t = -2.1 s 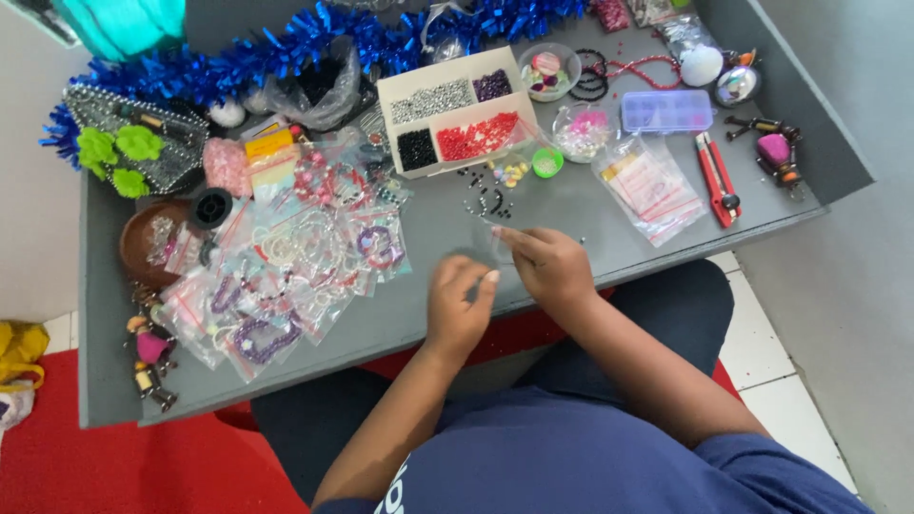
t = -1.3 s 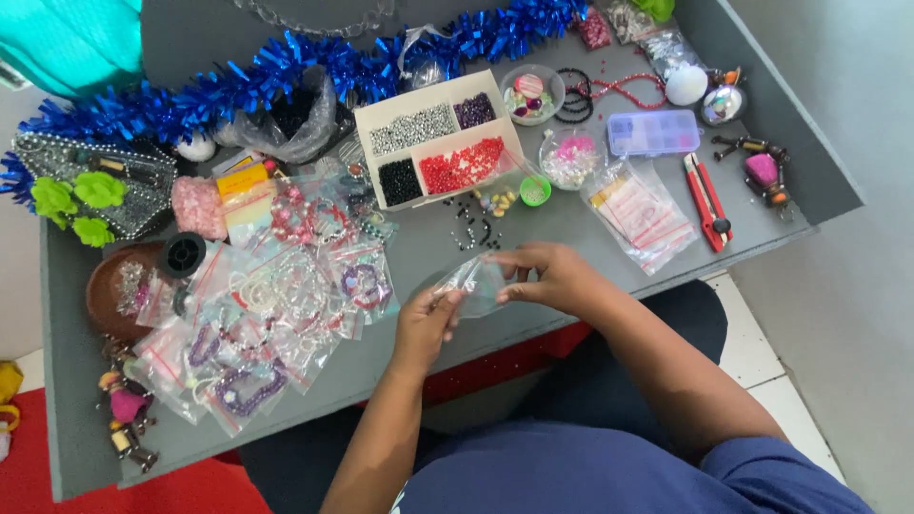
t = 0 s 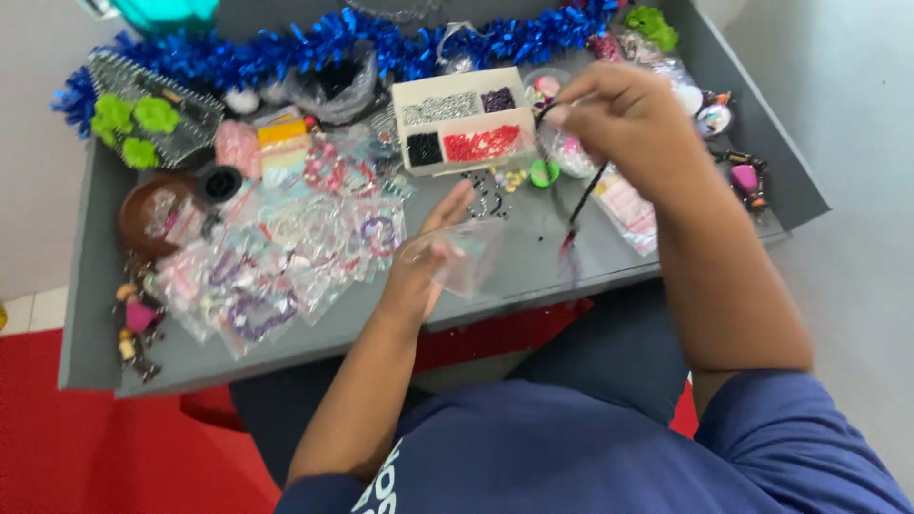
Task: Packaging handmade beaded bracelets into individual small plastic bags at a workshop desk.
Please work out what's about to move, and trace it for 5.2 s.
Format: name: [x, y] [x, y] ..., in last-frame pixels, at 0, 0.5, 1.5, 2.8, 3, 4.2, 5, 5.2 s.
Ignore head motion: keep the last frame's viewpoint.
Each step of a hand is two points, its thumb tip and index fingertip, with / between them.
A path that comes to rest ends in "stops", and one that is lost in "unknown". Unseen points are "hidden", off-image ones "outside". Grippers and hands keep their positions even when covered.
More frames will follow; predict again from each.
small clear zip bag: [457, 257] [385, 295] [362, 253] [444, 270] [439, 267] [461, 257] [493, 259] [490, 265]
black beaded bracelet strand: [588, 188] [515, 201] [453, 250] [484, 262] [484, 253] [496, 239] [539, 236] [512, 246]
left hand: [440, 245]/[469, 249] [396, 293]/[395, 307] [345, 244]/[364, 264] [440, 261]/[446, 281] [445, 268]/[445, 282] [464, 270]/[451, 281] [462, 265]/[430, 227] [528, 292]/[464, 225]
right hand: [552, 111]/[565, 112] [632, 108]/[630, 130] [516, 239]/[507, 221] [495, 244]/[495, 242] [499, 241]/[499, 232] [506, 227]/[484, 227] [521, 237]/[526, 237] [493, 256]/[501, 258]

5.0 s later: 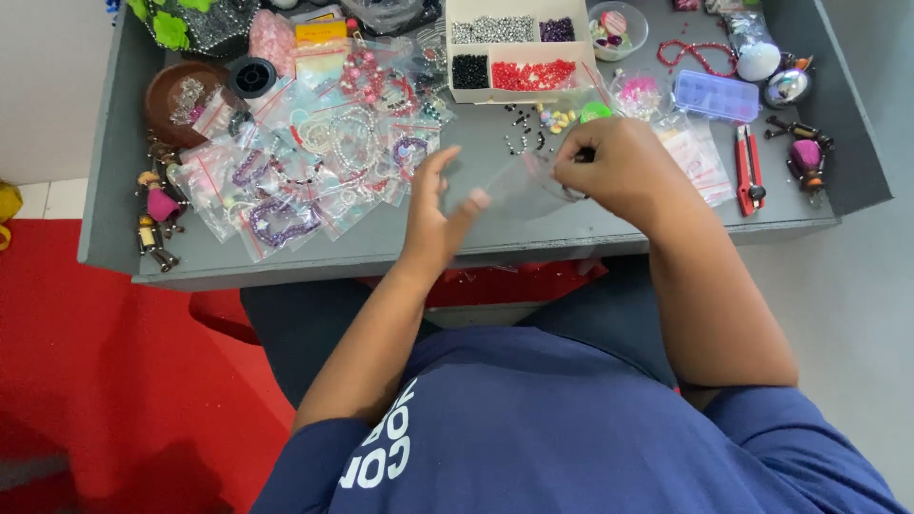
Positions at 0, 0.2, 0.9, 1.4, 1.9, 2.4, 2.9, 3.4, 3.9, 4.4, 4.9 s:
small clear zip bag: [520, 193] [516, 199] [491, 202] [488, 216] [490, 211] [501, 234] [507, 240] [510, 237] [507, 235] stops
black beaded bracelet strand: [578, 168] [549, 175] [540, 166] [508, 184] [504, 189] [507, 193] [511, 193] [517, 202] [516, 210] [511, 227] [504, 232]
left hand: [487, 195]/[456, 152] [552, 233]/[495, 151] [513, 207]/[489, 183] [514, 215]/[502, 200] [512, 213]/[490, 191] [536, 230]/[506, 193] [523, 222]/[513, 188] [516, 209]/[519, 191] [513, 205]/[517, 194] [511, 204]/[513, 197] [503, 200]/[503, 194]
right hand: [554, 172]/[559, 174] [521, 189]/[528, 193] [541, 174]/[526, 141] [522, 171]/[502, 138] [501, 190]/[482, 163] [508, 197]/[486, 163] [516, 203]/[481, 162] [526, 191]/[507, 166] [527, 183]/[508, 176] [520, 191]/[505, 191] [523, 217]/[513, 204]

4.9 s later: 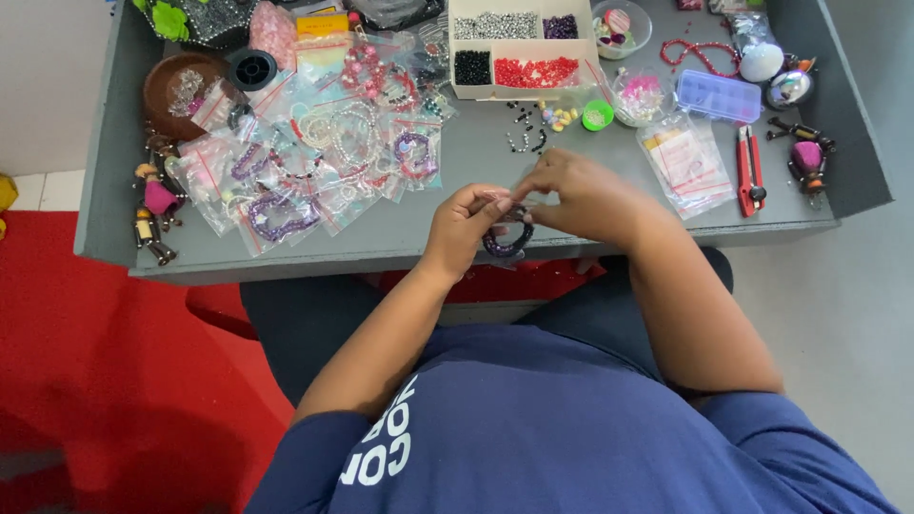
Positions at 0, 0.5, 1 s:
left hand: [506, 199]/[506, 193] [483, 182]/[497, 186] [499, 195]/[504, 204]
right hand: [527, 216]/[517, 203] [538, 197]/[528, 168] [513, 201]/[514, 205]

